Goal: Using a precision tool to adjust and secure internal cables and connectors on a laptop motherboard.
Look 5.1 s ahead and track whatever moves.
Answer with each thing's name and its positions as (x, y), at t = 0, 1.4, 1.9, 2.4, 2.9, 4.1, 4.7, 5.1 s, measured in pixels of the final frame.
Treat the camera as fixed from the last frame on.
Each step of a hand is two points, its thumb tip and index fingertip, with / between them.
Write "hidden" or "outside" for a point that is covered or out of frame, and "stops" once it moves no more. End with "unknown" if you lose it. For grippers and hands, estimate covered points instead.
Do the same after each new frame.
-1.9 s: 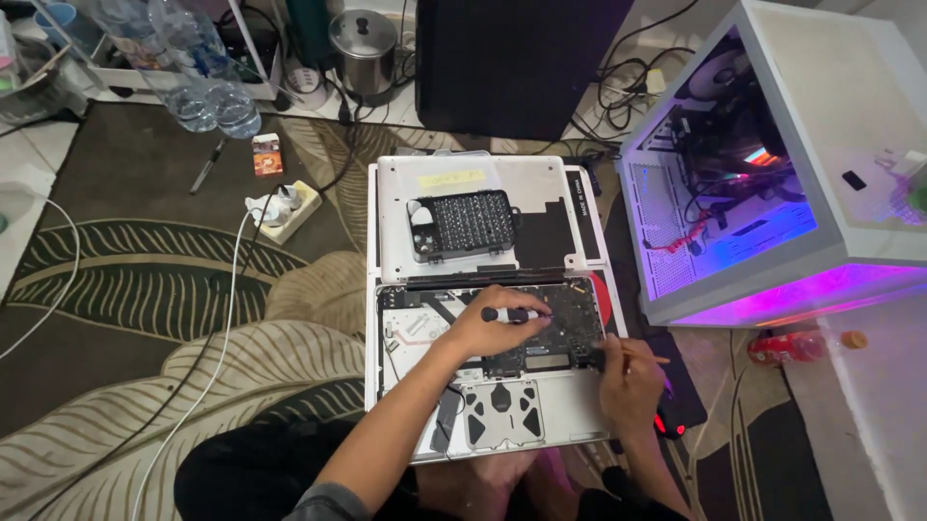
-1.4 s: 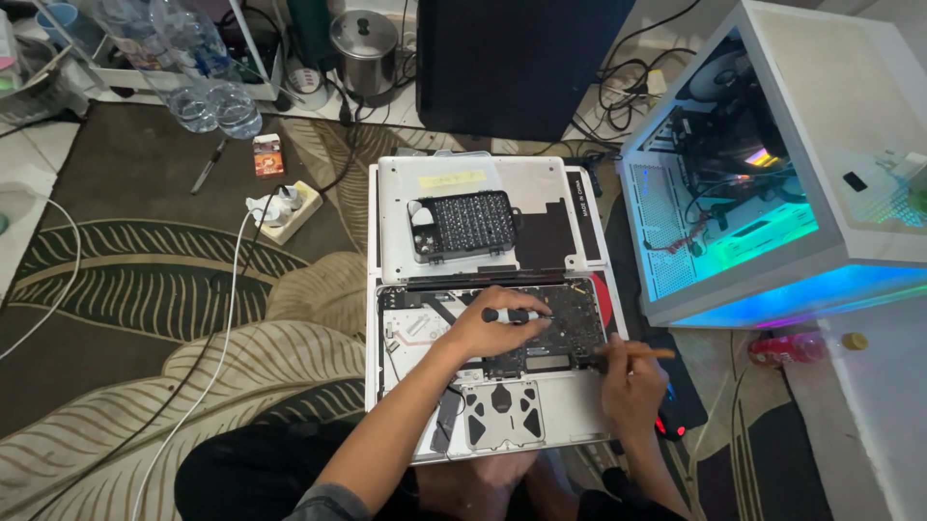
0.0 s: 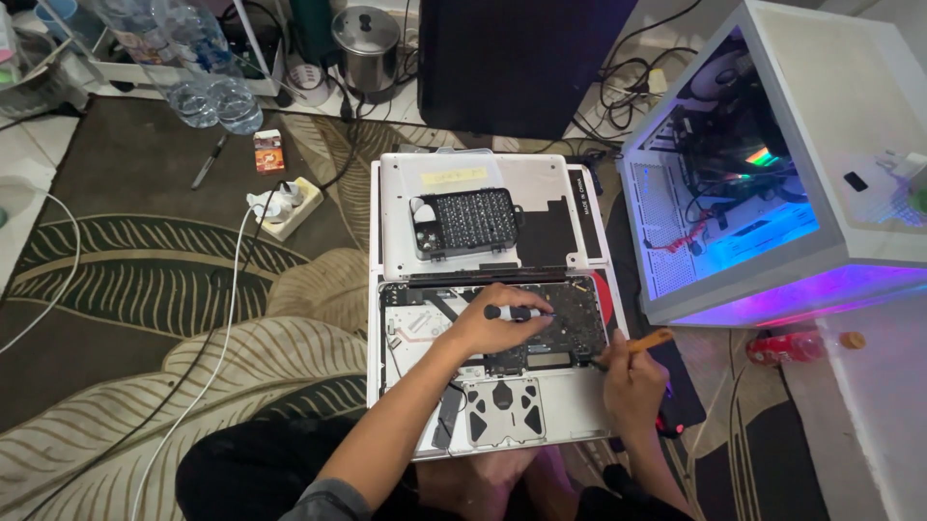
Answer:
orange-handled brush: (633, 347) (629, 350) (628, 349) (625, 351) (625, 351) (619, 359) (620, 352) (620, 362)
right hand: (617, 338)/(606, 357) (610, 340)/(600, 360) (609, 342)/(598, 358) (605, 342)/(594, 354) (604, 342)/(592, 354) (598, 349)/(588, 351) (599, 346)/(591, 363) (597, 350)/(585, 342)

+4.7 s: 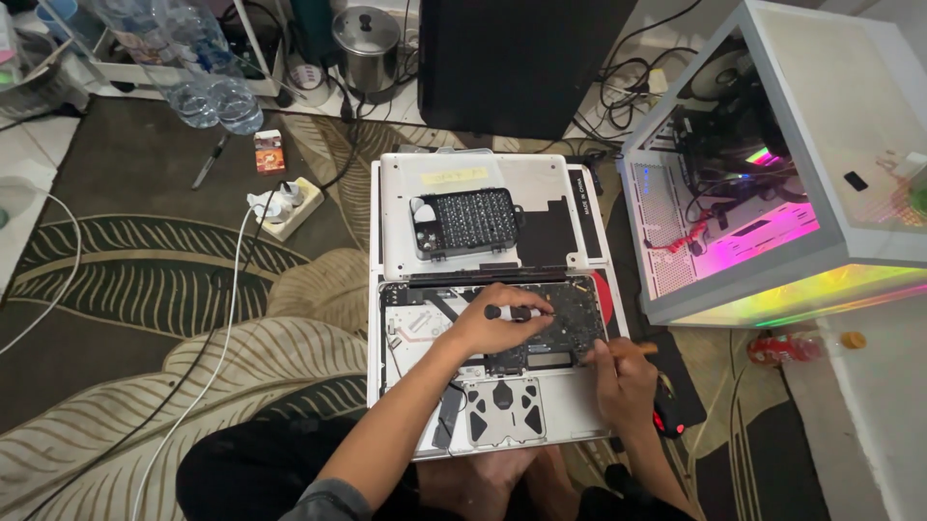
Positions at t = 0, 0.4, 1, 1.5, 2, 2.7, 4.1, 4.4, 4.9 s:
right hand: (599, 346)/(590, 363) (597, 350)/(585, 342) (593, 351)/(582, 364) (597, 349)/(588, 362) (600, 347)/(587, 358) stops

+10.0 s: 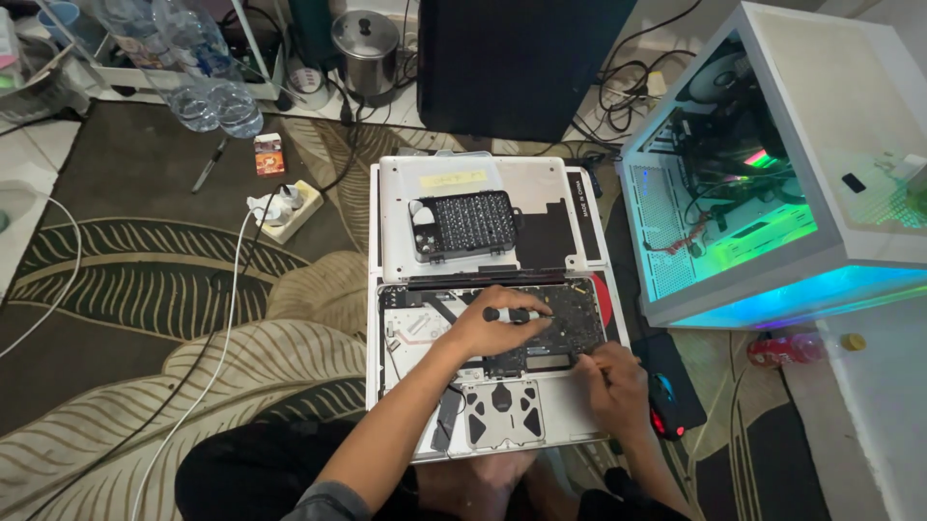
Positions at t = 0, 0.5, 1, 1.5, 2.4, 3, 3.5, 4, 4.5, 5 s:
orange-handled brush: (605, 365) (605, 365) (606, 364) (608, 359) (584, 331) (590, 317) (585, 308) (570, 307) stops
black and silver precision screwdriver: (516, 316) (514, 316) (514, 315) (515, 314) (508, 310) (495, 292) (465, 301) (469, 276) (471, 287) (475, 288)
left hand: (542, 322)/(549, 313) (543, 323)/(549, 314) (541, 324)/(547, 313) (541, 326)/(546, 315) (541, 319)/(545, 311) (524, 304)/(530, 292) (502, 306)/(504, 295) (501, 286)/(507, 276) (507, 299)/(511, 292) (507, 298)/(511, 295)
right hand: (585, 361)/(587, 373) (585, 361)/(583, 372) (586, 361)/(581, 367) (586, 354)/(578, 366) (556, 331)/(562, 346) (569, 313)/(560, 329) (565, 306)/(561, 328) (546, 314)/(545, 325) stops

